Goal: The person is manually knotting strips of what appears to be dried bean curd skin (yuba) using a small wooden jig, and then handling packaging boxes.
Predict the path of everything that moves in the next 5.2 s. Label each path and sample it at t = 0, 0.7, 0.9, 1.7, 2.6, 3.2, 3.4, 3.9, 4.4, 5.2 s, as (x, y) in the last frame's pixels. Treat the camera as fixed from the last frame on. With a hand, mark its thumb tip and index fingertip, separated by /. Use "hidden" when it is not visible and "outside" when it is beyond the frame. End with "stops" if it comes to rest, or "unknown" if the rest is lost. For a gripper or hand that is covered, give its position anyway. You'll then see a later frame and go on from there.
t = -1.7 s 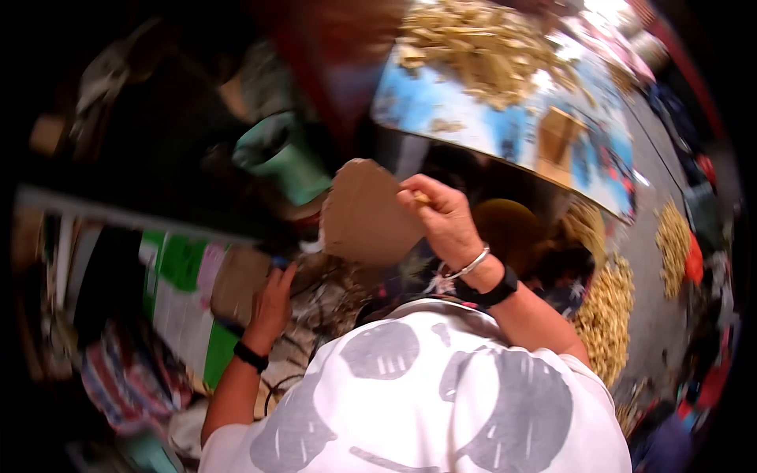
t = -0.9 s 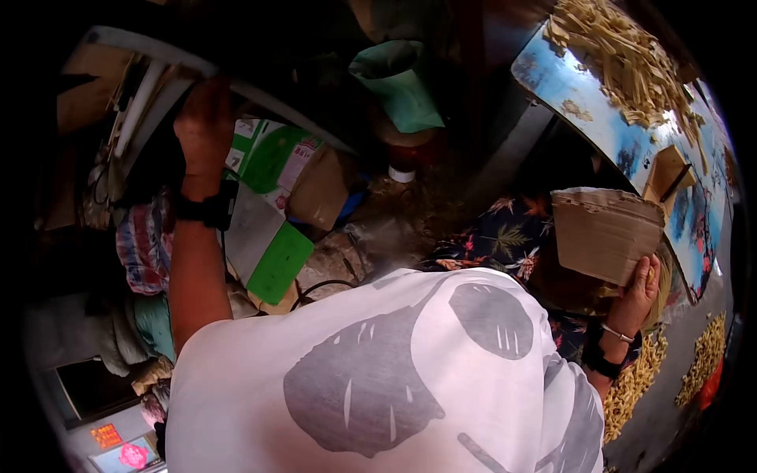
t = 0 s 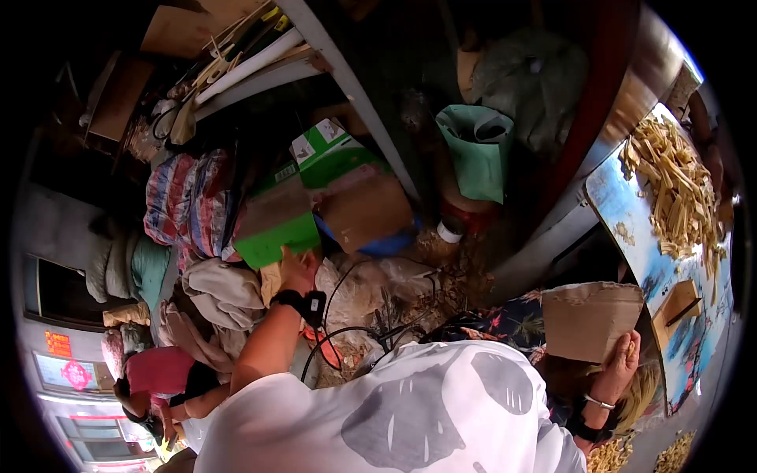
torn cardboard piece, brown with a green and white printed side: (589, 320) (601, 308) (620, 314) (642, 374) (671, 334) (669, 337) (669, 336) (668, 335) (669, 313) (669, 313)
L-shaped wooden jig with a blade: (678, 310) (678, 310) (678, 310) (681, 310) (672, 334) (669, 331) (668, 328) (668, 329) (676, 339) (677, 327)
long yuba strip: hidden (631, 346) (634, 360) (638, 422) (669, 365) (660, 375) (661, 375) (661, 373) (635, 405) (655, 374)
flattened green and white carton: (290, 203) (291, 181) (302, 193) (408, 228) stops
left hand: (283, 244)/(295, 244) (255, 242)/(251, 236) (277, 213)/(277, 204) (686, 286)/(689, 284) (681, 310)/(684, 307) (676, 308)/(681, 303) (674, 306)/(679, 301) (672, 305)/(677, 301) (653, 329)/(652, 329) (649, 317)/(655, 317)
right hand: (628, 334)/(625, 330) (628, 332)/(626, 330) (634, 346)/(635, 340) (644, 409)/(644, 403) (670, 358)/(678, 360) (661, 368)/(669, 364) (661, 367)/(668, 364) (661, 366)/(667, 364) (641, 396)/(635, 391) (657, 356)/(659, 355)

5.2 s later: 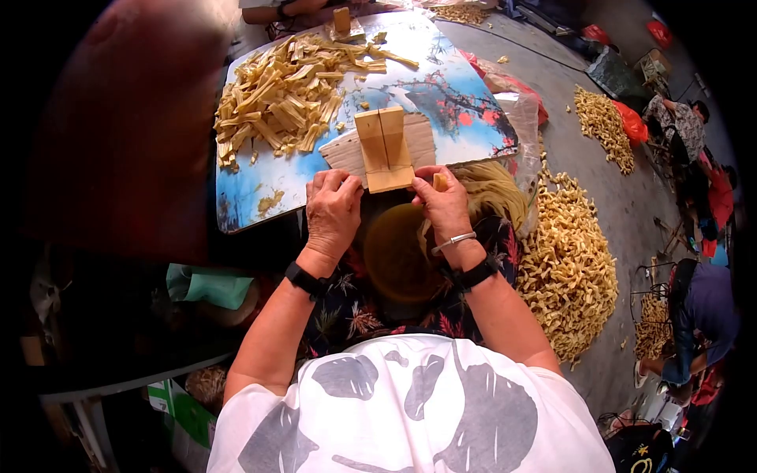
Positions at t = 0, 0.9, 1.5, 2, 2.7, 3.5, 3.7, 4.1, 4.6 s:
long yuba strip: (438, 183) (439, 241) (407, 240) (398, 267) (403, 274) (377, 255) (364, 261) (364, 258) (390, 258)
left hand: (358, 191)/(357, 186) (355, 199)/(356, 196) (388, 258)/(394, 252) (398, 263)/(402, 268) (395, 276)/(400, 255) (372, 263)/(369, 260) (345, 250)/(345, 247) (366, 262)/(370, 250) (376, 274)/(381, 276)
right hand: (414, 180)/(417, 175) (439, 186)/(431, 195) (426, 210)/(416, 221) (393, 306)/(391, 294) (400, 252)/(399, 254) (380, 255)/(373, 262) (384, 272)/(388, 279) (380, 271)/(388, 264) (384, 261)/(388, 257)

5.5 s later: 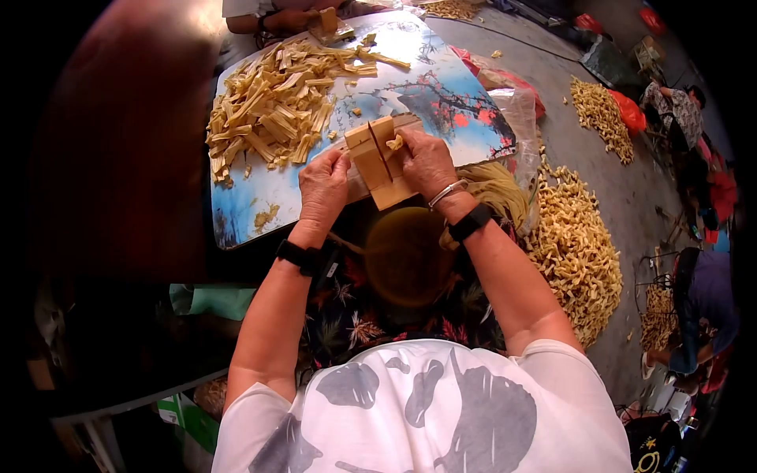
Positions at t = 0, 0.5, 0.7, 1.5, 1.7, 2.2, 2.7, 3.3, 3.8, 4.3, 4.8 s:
torn cardboard piece, brown with a green and white printed side: (367, 158) (367, 158) (367, 158) (367, 158) (366, 156) (365, 121) (371, 175) (373, 162) (382, 161) (375, 163) (370, 162)
L-shaped wooden jig with a blade: (380, 162) (380, 162) (380, 162) (382, 165) (428, 156) (504, 161) (496, 158) (473, 158) (472, 159) (469, 160) (415, 157)
long yuba strip: (350, 154) (323, 166) (320, 167) (332, 200) (369, 196) (343, 157) (371, 220) (367, 220) (386, 192) (395, 195) (391, 205)
small yuba knot: (395, 142) (443, 144) (443, 147) hidden hidden hidden hidden hidden hidden hidden hidden
left hand: (345, 157)/(347, 163) (334, 172)/(338, 171) (337, 174)/(339, 178) (349, 205)/(350, 210) (360, 200)/(356, 184) (339, 175)/(339, 170) (385, 206)/(394, 200) (375, 221)/(370, 219) (383, 205)/(375, 173) (379, 198)/(374, 178) (374, 201)/(379, 181)
right hand: (400, 145)/(396, 134) (440, 146)/(429, 144) (438, 152)/(429, 148) (410, 184)/(403, 196) (451, 184)/(441, 193) (520, 200)/(507, 202) (517, 198)/(502, 201) (497, 194)/(482, 198) (496, 195)/(482, 203) (494, 196)/(482, 203) (445, 185)/(432, 195)

